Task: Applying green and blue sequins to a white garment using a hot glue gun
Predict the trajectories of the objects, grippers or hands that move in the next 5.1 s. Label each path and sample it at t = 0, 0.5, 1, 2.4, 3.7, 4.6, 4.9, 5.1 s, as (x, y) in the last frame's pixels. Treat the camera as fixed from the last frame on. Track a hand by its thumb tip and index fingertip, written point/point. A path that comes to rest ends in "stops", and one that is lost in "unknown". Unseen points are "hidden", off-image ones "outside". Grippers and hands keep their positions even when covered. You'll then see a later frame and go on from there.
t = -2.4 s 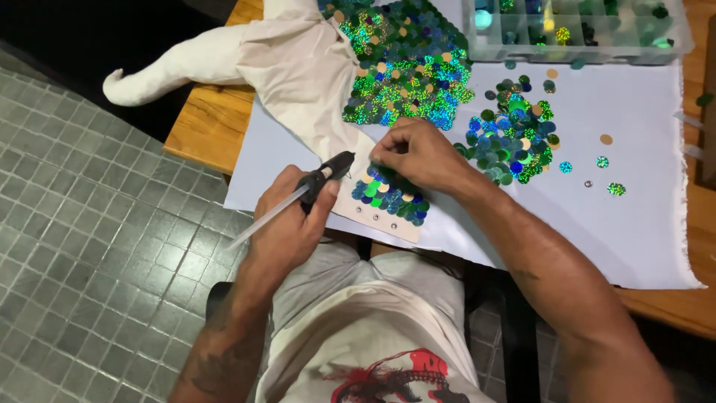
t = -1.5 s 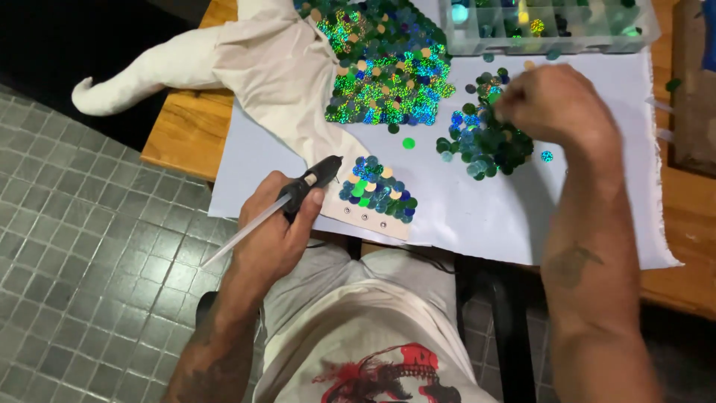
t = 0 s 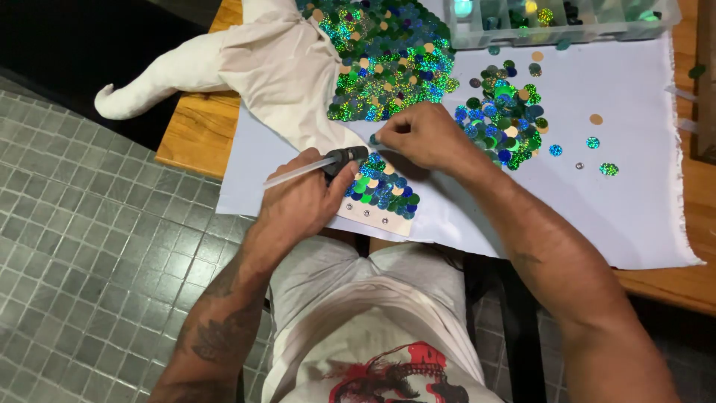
black hot glue gun: (339, 162) (322, 166) (304, 182) (291, 189) (308, 200) (277, 197) stops
teal sequin: (374, 140) (372, 140) (367, 153) hidden hidden hidden hidden hidden
royal blue sequin: hidden hidden hidden (503, 134) (368, 152) (345, 187) (340, 190) (339, 192)
left hand: (353, 158)/(323, 176) (338, 169)/(312, 181) (317, 186)/(299, 201) (294, 197)/(286, 214) (319, 206)/(291, 219) (287, 204)/(268, 220) stops
right hand: (382, 136)/(382, 141) (377, 133)/(376, 135) (368, 147)/(375, 146) (503, 141)/(503, 124) (372, 157)/(368, 155) (346, 181)/(345, 178) (338, 187)/(341, 184) (339, 186)/(339, 182)

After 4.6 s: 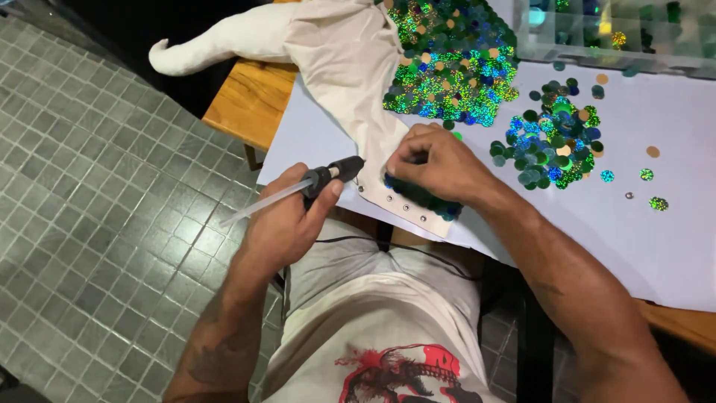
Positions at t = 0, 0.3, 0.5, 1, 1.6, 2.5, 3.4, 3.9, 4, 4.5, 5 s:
black hot glue gun: (326, 177) (321, 179) (320, 180) (316, 181) (343, 178) (362, 179) (329, 169) (324, 168) (326, 168) (328, 174) (332, 172)
bright green sequin: (456, 135) (456, 135) (456, 135) (445, 138) (430, 142) (407, 160) (384, 175) stops
left hand: (337, 186)/(311, 199) (333, 186)/(308, 202) (331, 186)/(308, 203) (324, 185)/(303, 206) (356, 188)/(324, 199) (383, 187)/(347, 192) (338, 179)/(319, 185) (334, 176)/(317, 188) (336, 176)/(320, 188) (339, 184)/(320, 191) (343, 183)/(324, 191)
right hand: (392, 173)/(391, 169) (382, 177)/(385, 175) (381, 177)/(382, 173) (423, 142)/(428, 139) (435, 144)/(434, 140) (411, 160)/(413, 157) (384, 172)/(388, 165) (383, 170)/(389, 164) (384, 170)/(390, 163) (434, 122)/(432, 119) (470, 142)/(449, 134)

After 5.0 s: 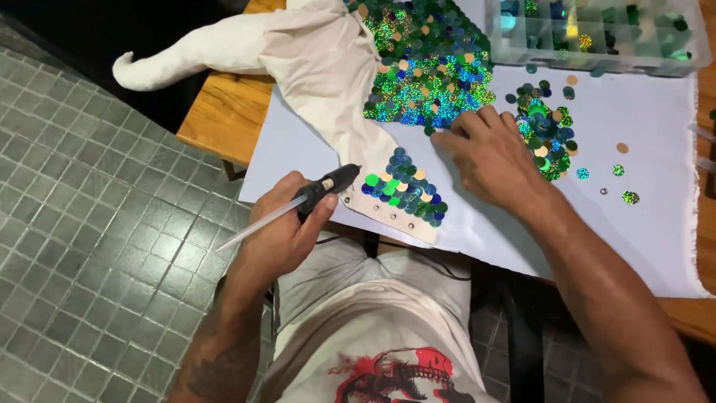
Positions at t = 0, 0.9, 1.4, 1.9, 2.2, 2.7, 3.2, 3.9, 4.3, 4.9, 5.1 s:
black hot glue gun: (322, 188) (318, 190) (329, 193) (344, 184) (352, 179) (356, 178) (324, 179) (329, 184) (341, 181) (362, 174) (363, 173)
dark green sequin: (430, 130) (430, 156) (468, 238) (448, 193) (405, 151) (400, 161) (380, 174) (383, 175) (383, 175) hidden hidden
dark green sequin: hidden hidden hidden hidden hidden hidden hidden hidden (482, 168) (441, 147) (431, 146)
left hand: (335, 199)/(315, 207) (331, 203)/(311, 212) (342, 205)/(319, 212) (356, 191)/(326, 204) (368, 184)/(335, 195) (377, 183)/(335, 195) (341, 188)/(310, 200) (343, 196)/(314, 207) (353, 191)/(325, 203) (382, 179)/(344, 190) (380, 177)/(342, 189)
right hand: (456, 149)/(436, 142) (439, 166)/(433, 154) (464, 257)/(469, 235) (445, 193)/(451, 190) (411, 146)/(409, 147) (404, 153)/(404, 153) (383, 169)/(385, 168) (442, 142)/(448, 135) (486, 174)/(488, 167) (445, 152)/(442, 142) (434, 148)/(432, 140)

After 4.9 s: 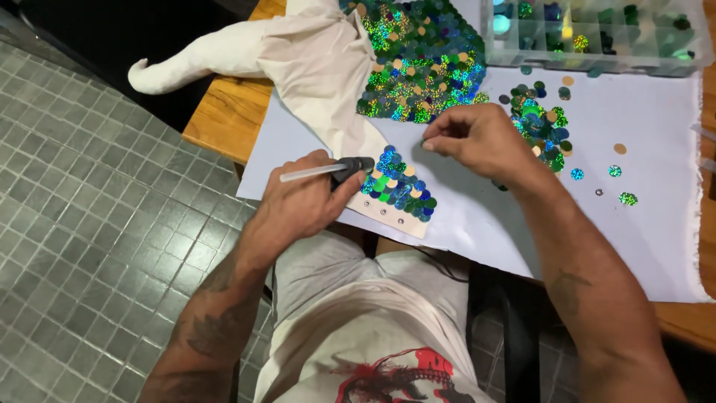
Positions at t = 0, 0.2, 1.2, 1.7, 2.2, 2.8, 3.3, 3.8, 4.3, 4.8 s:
black hot glue gun: (347, 168) (348, 167) (321, 175) (317, 175) (326, 173) (349, 156) (351, 157) (332, 161) (302, 180) (300, 182)
dark green sequin: (423, 142) (413, 142) (368, 164) (369, 161) (369, 161) hidden hidden hidden hidden hidden
dark green sequin: hidden hidden hidden hidden (466, 162) (464, 147) (463, 137) (457, 131) (444, 135) (371, 152)
left hand: (365, 172)/(330, 184) (363, 171)/(330, 183) (329, 180)/(311, 193) (325, 182)/(304, 198) (335, 181)/(314, 193) (363, 159)/(332, 174) (367, 160)/(330, 175) (344, 166)/(320, 183) (311, 187)/(291, 204) (308, 190)/(290, 206)
right hand: (429, 148)/(426, 138) (419, 144)/(417, 136) (372, 163)/(377, 157) (374, 157)/(380, 148) (474, 169)/(474, 160) (470, 151)/(472, 151) (469, 140)/(469, 132) (468, 137)/(462, 128) (452, 132)/(450, 124) (374, 155)/(374, 152)

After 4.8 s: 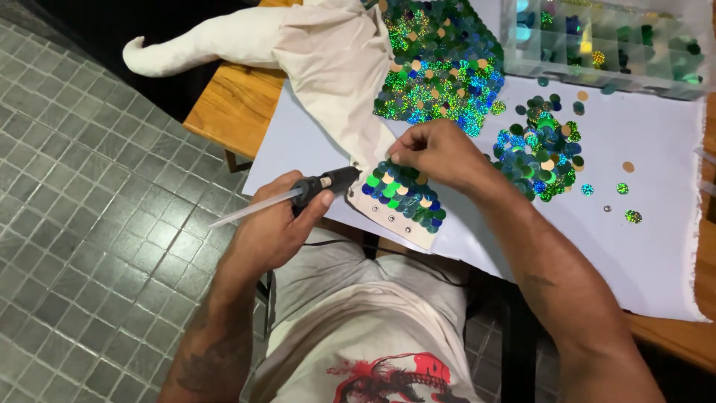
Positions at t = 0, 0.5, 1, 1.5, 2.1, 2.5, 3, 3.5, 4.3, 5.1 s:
black hot glue gun: (319, 185) (310, 187) (306, 188) (309, 190) (328, 181) (350, 175) (362, 164) (371, 151) (372, 151) (351, 154)
blue-gray sequin: hidden hidden hidden hidden (465, 148) (466, 156) (468, 165) (475, 256) (418, 125) (395, 156)
left hand: (329, 194)/(306, 209) (319, 194)/(299, 213) (315, 196)/(295, 212) (317, 198)/(297, 214) (336, 186)/(340, 180) (362, 182)/(348, 180) (379, 172)/(343, 182) (387, 151)/(351, 167) (397, 156)/(349, 166) (365, 164)/(339, 177)
right hand: (394, 159)/(392, 156) (390, 162)/(388, 154) (417, 146)/(402, 145) (416, 162)/(391, 162) (485, 147)/(481, 141) (467, 157)/(468, 152) (465, 190)/(464, 189) (478, 265)/(474, 260) (423, 125)/(424, 120) (401, 152)/(402, 150)

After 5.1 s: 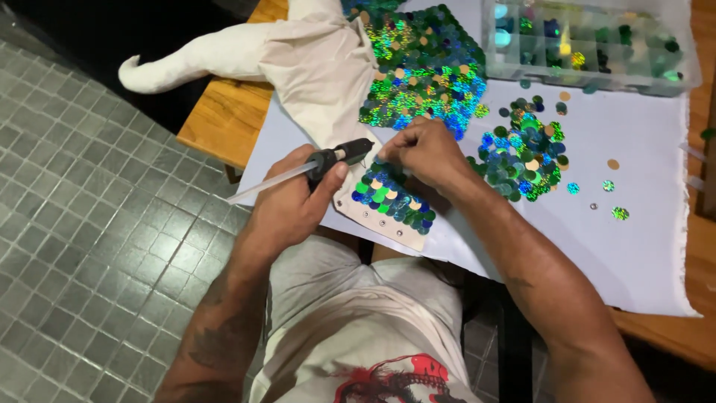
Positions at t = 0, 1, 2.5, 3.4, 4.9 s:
black hot glue gun: (333, 158) (328, 161) (338, 164) (361, 142) (349, 151)
dark teal sequin: hidden hidden hidden (547, 111) (443, 130)
left hand: (346, 167)/(324, 181) (336, 166)/(313, 187) (345, 173)/(323, 186) (374, 147)/(340, 166) (365, 157)/(334, 172)
right hand: (385, 155)/(386, 153) (387, 154)/(395, 149) (529, 147)/(520, 138) (552, 106)/(555, 108) (448, 125)/(449, 119)

